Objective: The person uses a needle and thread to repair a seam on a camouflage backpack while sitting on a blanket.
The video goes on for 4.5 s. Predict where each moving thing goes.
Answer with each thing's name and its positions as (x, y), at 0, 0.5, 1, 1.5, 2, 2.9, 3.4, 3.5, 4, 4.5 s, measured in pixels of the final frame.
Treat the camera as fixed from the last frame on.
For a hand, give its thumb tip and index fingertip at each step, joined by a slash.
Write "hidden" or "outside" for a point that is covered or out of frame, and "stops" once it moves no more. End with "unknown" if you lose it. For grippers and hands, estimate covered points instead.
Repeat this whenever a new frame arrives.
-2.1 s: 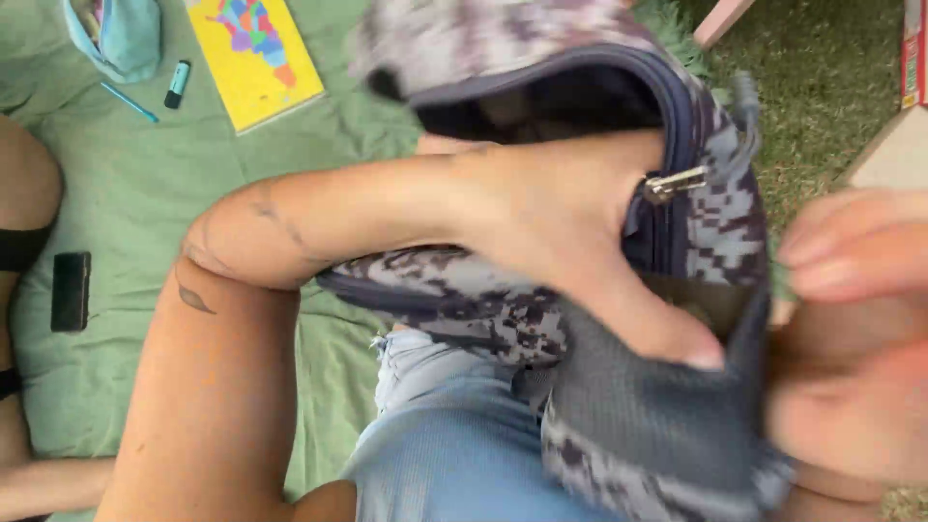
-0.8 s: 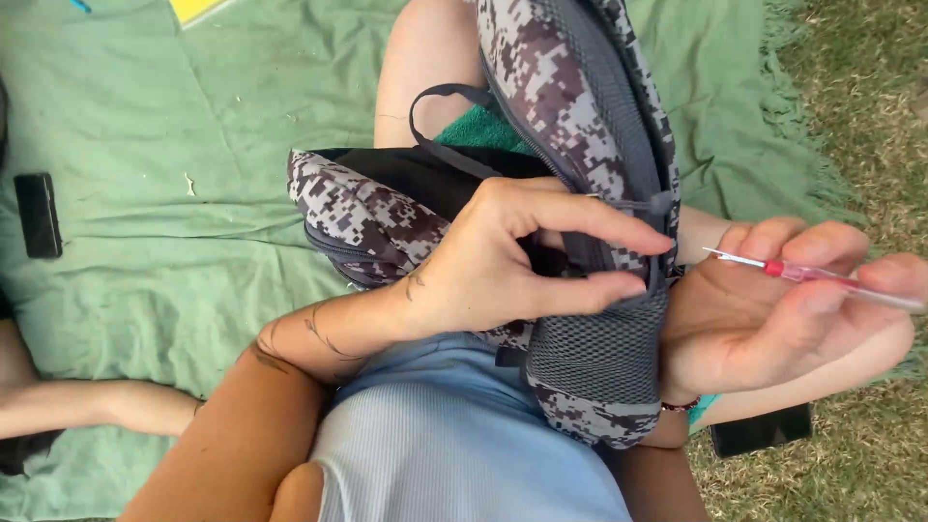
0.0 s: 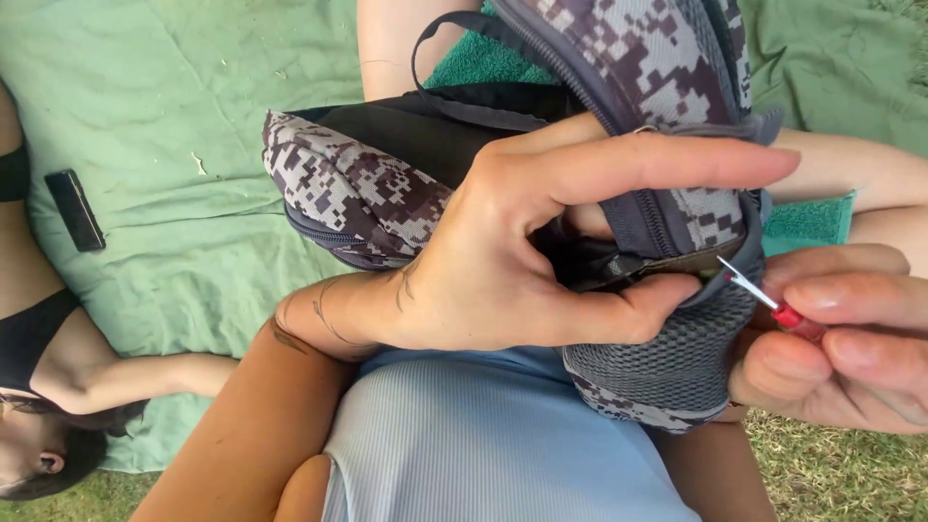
gray camouflage backpack: (624, 215) (626, 219) (633, 216) (630, 198) (638, 198) (639, 209) (631, 207) (630, 204) (631, 207) (627, 198)
red and clear seam ripper: (800, 323) (785, 320) (770, 305) (779, 275) (766, 270) (795, 296) (751, 303) (751, 303) (744, 298) (748, 286)
left hand: (692, 277)/(758, 169) (695, 273)/(742, 161) (692, 270)/(737, 159) (678, 226)/(736, 154) (702, 230)/(759, 149) (711, 286)/(754, 106) (713, 282)/(750, 112) (710, 279)/(745, 113) (710, 273)/(744, 111) (712, 282)/(741, 93)
right hand: (777, 320)/(864, 327) (761, 329)/(847, 327) (757, 302)/(789, 313) (777, 282)/(823, 278) (749, 277)/(808, 278) (769, 276)/(821, 301) (734, 294)/(788, 305) (730, 294)/(784, 303) (717, 296)/(776, 308) (739, 287)/(798, 302)

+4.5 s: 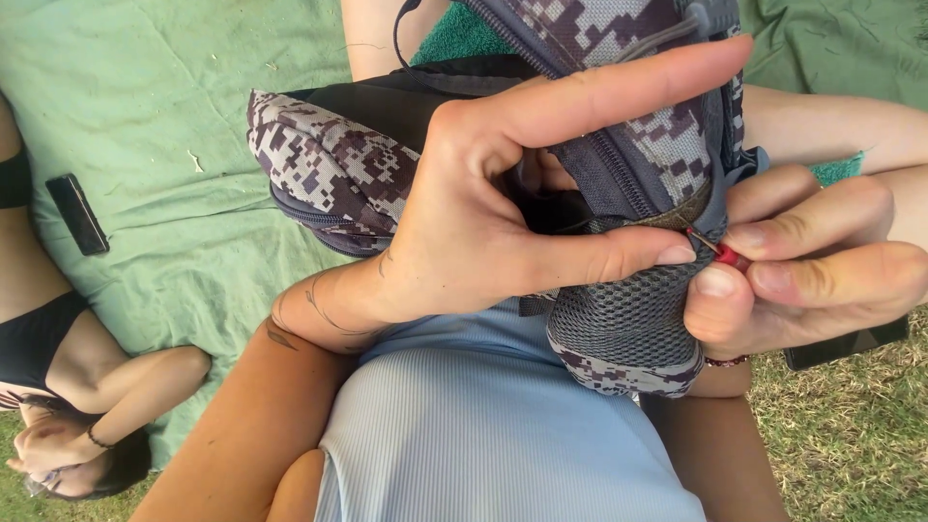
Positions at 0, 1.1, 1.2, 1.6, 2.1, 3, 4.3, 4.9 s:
gray camouflage backpack: (602, 174) (604, 186) (606, 186) (607, 179) (610, 188) (609, 197) (592, 194) (621, 108)
red and clear seam ripper: (735, 261) (733, 277) (733, 276) (738, 259) (733, 274) (743, 292) (710, 268) (703, 176)
left hand: (692, 257)/(713, 56) (697, 268)/(717, 84) (696, 266)/(716, 82) (696, 268)/(724, 63) (698, 298)/(750, 94) (700, 272)/(711, 73) (682, 265)/(687, 70) (685, 203)/(719, 4)
right hand: (725, 263)/(787, 276) (718, 270)/(772, 280) (716, 268)/(770, 280) (722, 261)/(784, 270) (712, 300)/(775, 285) (723, 291)/(770, 295) (694, 270)/(755, 276) (695, 199)/(720, 194)

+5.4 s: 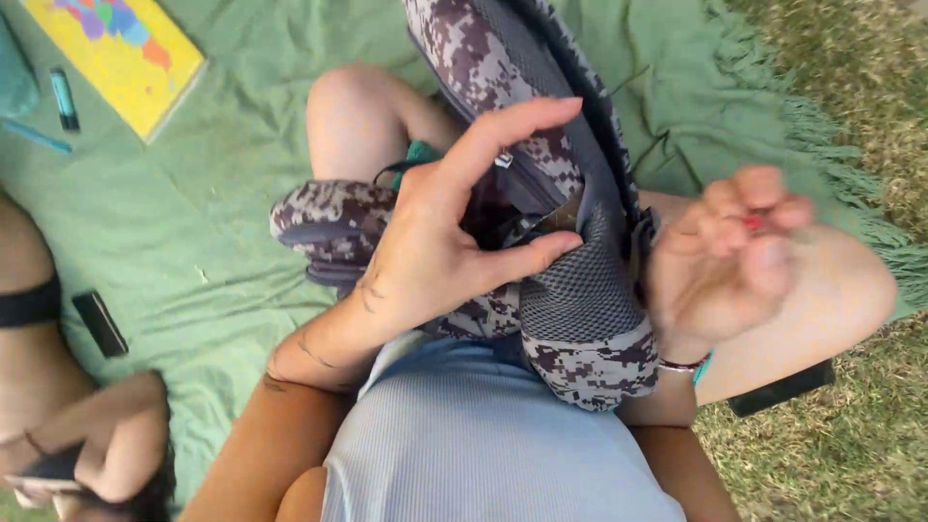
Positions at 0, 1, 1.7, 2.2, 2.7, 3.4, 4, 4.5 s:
gray camouflage backpack: (536, 188) (472, 215) (485, 165) (478, 168) (476, 169) (499, 217) (492, 177) (491, 182)
red and clear seam ripper: (755, 223) (626, 246) (630, 257) (614, 230) (593, 229) (569, 294) (633, 242) (618, 251)
left hand: (575, 240)/(562, 113) (509, 245)/(504, 205) (529, 248)/(521, 201) (526, 250)/(520, 201) (521, 250)/(517, 200) (525, 246)/(524, 194) (546, 274)/(532, 196) (536, 259)/(533, 196)
right hand: (756, 248)/(783, 221) (591, 242)/(635, 233) (589, 249)/(630, 241) (591, 230)/(617, 225) (586, 233)/(615, 224) (571, 311)/(589, 291) (568, 226)/(580, 205) (555, 213)/(561, 216)

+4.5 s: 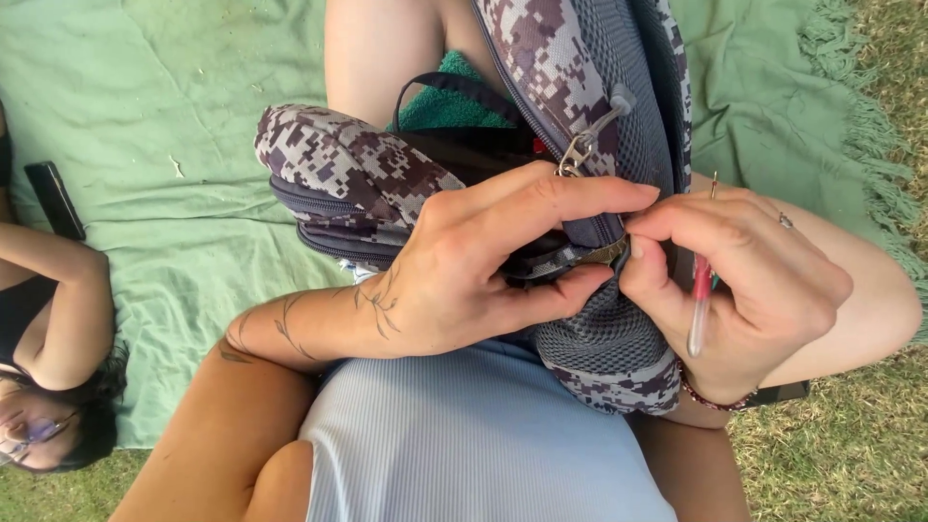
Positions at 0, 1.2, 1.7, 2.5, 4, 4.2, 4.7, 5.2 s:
gray camouflage backpack: (573, 162) (551, 143) (566, 163) (561, 195) (553, 187) (563, 175) (557, 188) (549, 191)
red and clear seam ripper: (702, 276) (676, 304) (688, 283) (699, 311) (768, 314) (702, 310) (699, 318) (773, 307)
left hand: (606, 266)/(634, 195) (556, 188)/(599, 189) (558, 210)/(612, 217) (582, 211)/(559, 170) (570, 225)/(516, 170) (565, 214)/(519, 161) (567, 236)/(536, 141) (573, 243)/(567, 204)
right hand: (637, 214)/(639, 219) (624, 295)/(617, 255) (625, 252)/(596, 262) (624, 269)/(599, 266) (671, 270)/(730, 181) (596, 252)/(611, 234) (602, 271)/(610, 256) (838, 408)/(811, 278)

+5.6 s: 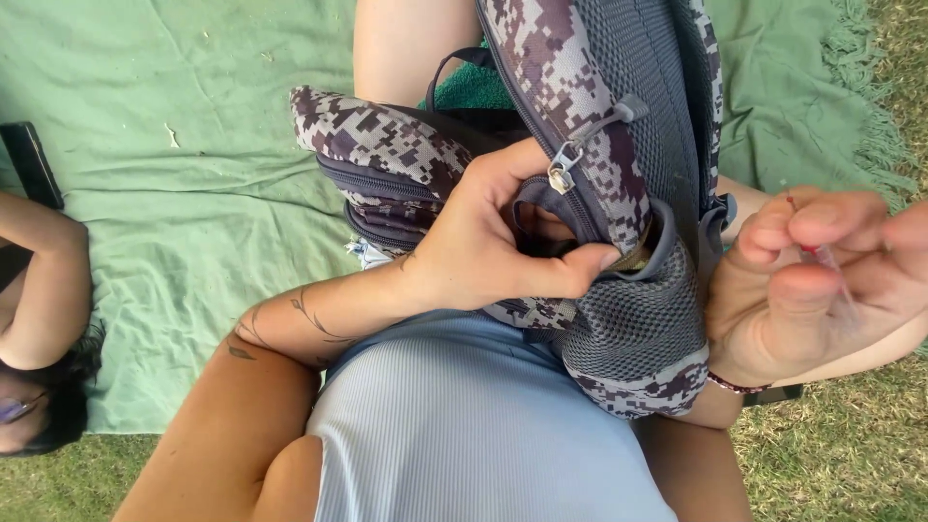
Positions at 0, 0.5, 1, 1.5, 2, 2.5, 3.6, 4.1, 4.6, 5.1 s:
gray camouflage backpack: (580, 196) (600, 200) (599, 204) (601, 207) (599, 202) (599, 200) stops
red and clear seam ripper: (816, 257) (786, 221) (761, 213) (716, 209) (697, 250) (731, 217) (737, 224) (745, 229) (736, 227) (704, 255)
left hand: (614, 252)/(609, 200) (623, 274)/(619, 204) (626, 276)/(613, 215) (624, 282)/(616, 212) (620, 248)/(615, 218) (623, 261)/(627, 225) (626, 233)/(622, 222) (629, 235)/(629, 226) stops
right hand: (805, 264)/(863, 230) (826, 233)/(820, 192) (791, 217)/(786, 170) (755, 195)/(732, 171) (743, 224)/(708, 217) (784, 209)/(771, 194) (799, 210)/(773, 193) (797, 230)/(788, 209) (791, 230)/(783, 209) (754, 250)/(736, 225)

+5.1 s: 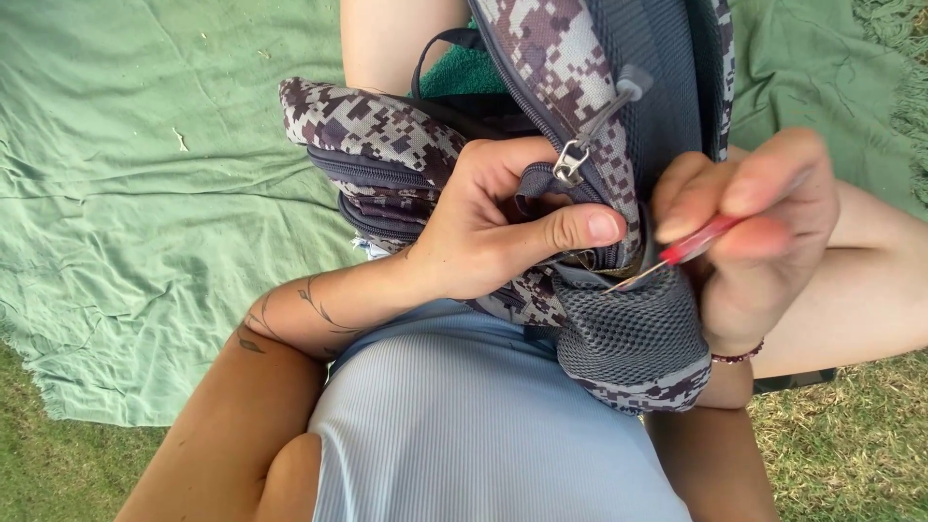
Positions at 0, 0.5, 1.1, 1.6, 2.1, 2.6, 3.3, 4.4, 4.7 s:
red and clear seam ripper: (700, 241) (747, 223) (751, 233) (743, 226) (747, 226) (788, 223) (782, 232) (750, 211) (728, 210)
left hand: (612, 230)/(610, 215) (609, 230)/(612, 225) (612, 239)/(612, 232) (615, 238)/(613, 231) (622, 241)/(621, 232) (632, 262)/(625, 238) (629, 264)/(631, 231) (634, 260)/(637, 224) (637, 266)/(642, 236)
right hand: (752, 234)/(737, 205) (809, 231)/(810, 203) (807, 244)/(813, 216) (796, 239)/(799, 207) (797, 231)/(789, 202) (844, 233)/(843, 201) (844, 245)/(839, 210) (816, 209)/(807, 181) (786, 210)/(767, 175)

